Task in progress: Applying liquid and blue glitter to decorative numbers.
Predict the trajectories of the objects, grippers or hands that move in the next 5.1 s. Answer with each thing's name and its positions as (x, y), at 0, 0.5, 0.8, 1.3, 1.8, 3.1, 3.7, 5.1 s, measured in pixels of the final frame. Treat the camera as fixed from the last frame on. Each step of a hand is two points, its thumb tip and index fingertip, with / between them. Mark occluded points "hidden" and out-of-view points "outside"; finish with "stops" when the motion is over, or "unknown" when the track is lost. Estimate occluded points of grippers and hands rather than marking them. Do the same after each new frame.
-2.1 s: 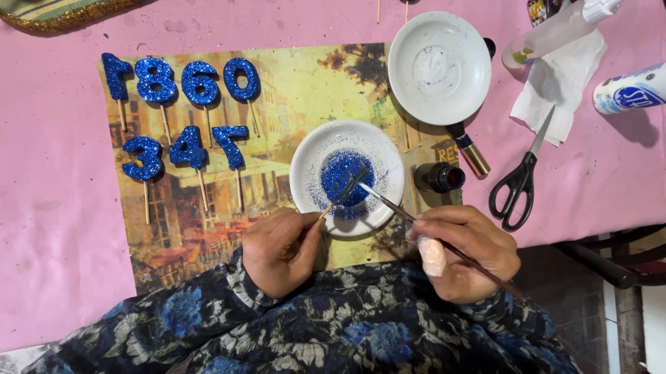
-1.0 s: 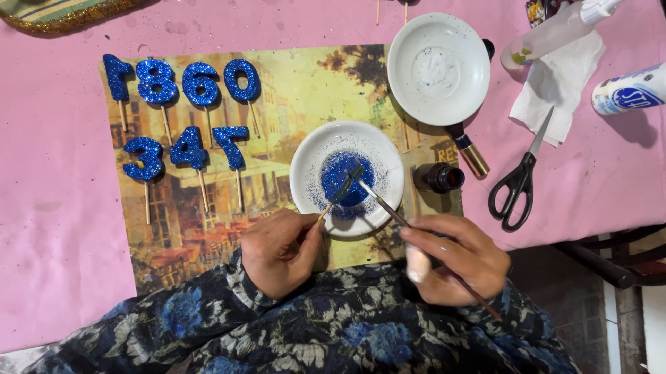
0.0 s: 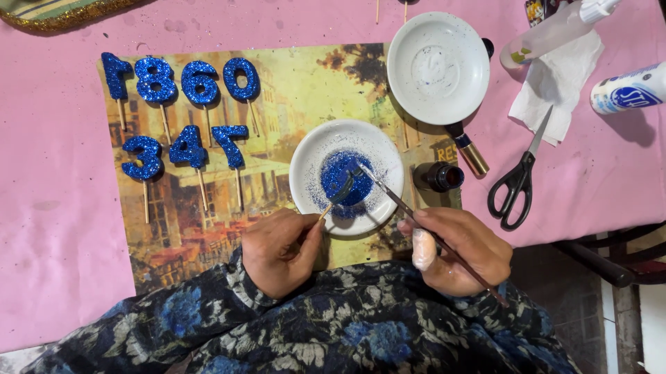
thin brown-handled paintbrush: (432, 235) (426, 235) (438, 230) (435, 235) (492, 196) (574, 139) (518, 79) (430, 258)
left hand: (322, 225)/(323, 223) (323, 230)/(326, 226) (323, 230)/(326, 227) (323, 230)/(326, 227) (324, 231)/(329, 230) (323, 230)/(326, 226) (308, 216)/(312, 212) (318, 220)/(323, 225)
right hand: (410, 241)/(411, 220) (404, 233)/(402, 221) (421, 229)/(416, 214) (416, 237)/(417, 218) (458, 218)/(451, 182) (547, 126)/(530, 125) (507, 78)/(511, 76) (405, 252)/(400, 234)

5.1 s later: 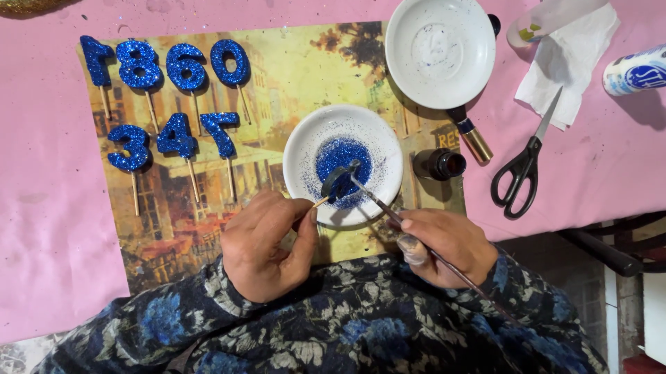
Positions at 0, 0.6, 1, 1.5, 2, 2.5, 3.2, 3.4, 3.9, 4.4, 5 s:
number 5 topper on a wooden stick: (336, 181) (337, 181) (341, 180) (348, 187) (349, 189) (347, 188) (344, 187) (343, 187) (345, 189) (348, 183) (345, 196)
thin brown-handled paintbrush: (431, 249) (431, 247) (458, 237) (504, 235) (480, 259) (452, 244) (452, 250) (475, 261) (442, 265) (473, 226) (493, 249)
left hand: (313, 211)/(318, 216) (315, 212)/(318, 217) (314, 213)/(319, 216) (310, 216)/(315, 202) (309, 216)/(314, 206) (308, 216)/(313, 206) (308, 212)/(312, 207) (310, 213)/(311, 206) (314, 214)/(313, 213) (296, 201)/(303, 201) (308, 194)/(314, 199)
right hand: (405, 244)/(400, 225) (405, 238)/(400, 218) (432, 261)/(408, 225) (458, 262)/(458, 202) (441, 261)/(434, 224) (421, 248)/(412, 212) (423, 254)/(414, 218) (440, 270)/(433, 228) (408, 268)/(408, 231) (456, 280)/(469, 222) (461, 278)/(489, 233)

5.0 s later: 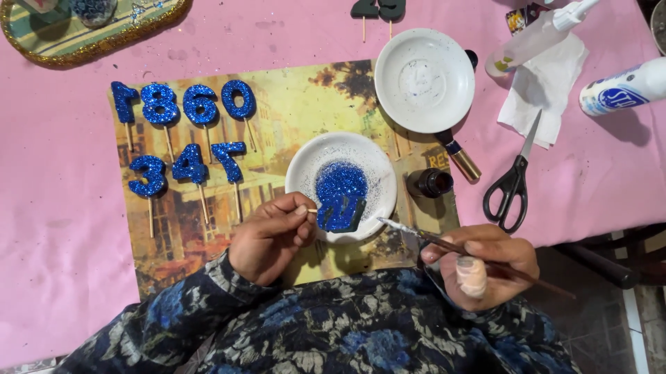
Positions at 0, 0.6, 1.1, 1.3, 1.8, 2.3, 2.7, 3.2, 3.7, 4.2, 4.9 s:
thin brown-handled paintbrush: (476, 258) (433, 222) (423, 246) (491, 232) (503, 84) (527, 167) (464, 230) (457, 249) (458, 235) (458, 246) (473, 234)
right hand: (450, 288)/(469, 242) (442, 235)/(430, 220) (416, 272)/(414, 245) (451, 266)/(480, 230) (483, 74)/(485, 72) (520, 168)/(498, 160) (445, 248)/(443, 219) (436, 269)/(436, 238) (450, 264)/(442, 221) (431, 279)/(435, 235) (452, 257)/(442, 222)

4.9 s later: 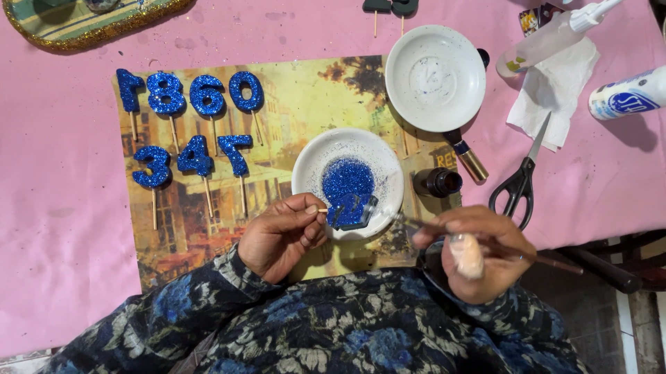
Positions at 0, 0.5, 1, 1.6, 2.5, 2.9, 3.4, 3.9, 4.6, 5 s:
thin brown-handled paintbrush: (484, 243) (481, 235) (487, 247) (528, 214) (489, 95) stops
brown glitter bottle with white label: (437, 183) (437, 183) (437, 183) (437, 183) (437, 183) (437, 183) (446, 202) (414, 215) (411, 217) (406, 216)
right hand: (463, 265)/(453, 230) (468, 256)/(458, 218) (454, 267)/(455, 234) (516, 232)/(537, 202) (589, 85)/(558, 91) (429, 205)/(462, 155) (414, 225)/(457, 166) (400, 251)/(429, 177) (404, 253)/(422, 177) (399, 254)/(423, 177)

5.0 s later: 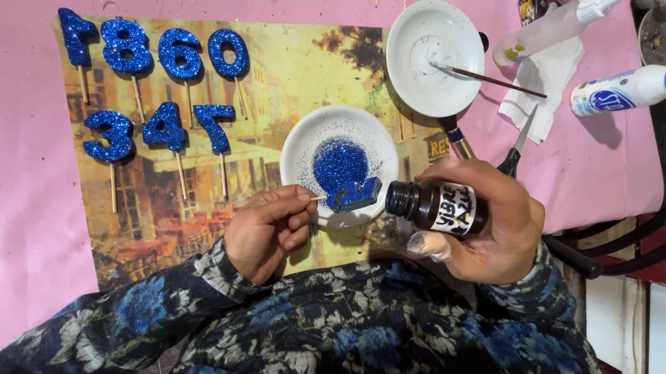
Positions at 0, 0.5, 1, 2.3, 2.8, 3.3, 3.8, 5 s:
brown glitter bottle with white label: (436, 206) (435, 206) (441, 204) (440, 210) (439, 209) (440, 207) (434, 208) (450, 205)
right hand: (425, 246)/(456, 163) (418, 239)/(428, 176) (428, 244)/(466, 165) (447, 235)/(437, 174) (445, 243)/(442, 184) (444, 245)/(468, 171) (439, 239)/(447, 178) (453, 237)/(468, 176)

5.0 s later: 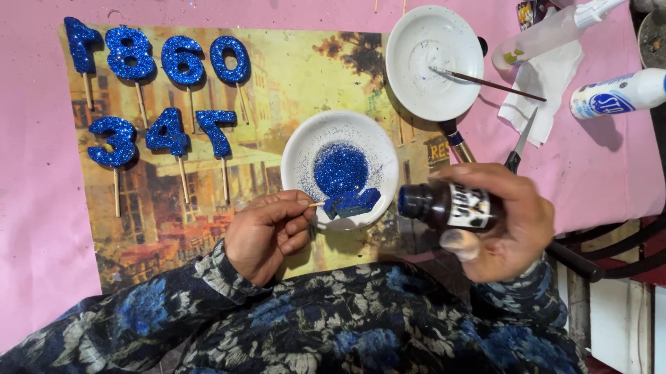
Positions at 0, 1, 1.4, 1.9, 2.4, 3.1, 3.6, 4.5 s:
brown glitter bottle with white label: (450, 206) (463, 206) (441, 208) (434, 206) (429, 208) (438, 206) (436, 203) (444, 210)
right hand: (452, 238)/(467, 178) (469, 267)/(482, 168) (446, 237)/(450, 188) (440, 239)/(443, 183) (434, 238)/(446, 176) (439, 236)/(458, 176) (425, 237)/(451, 177) (447, 246)/(468, 183)

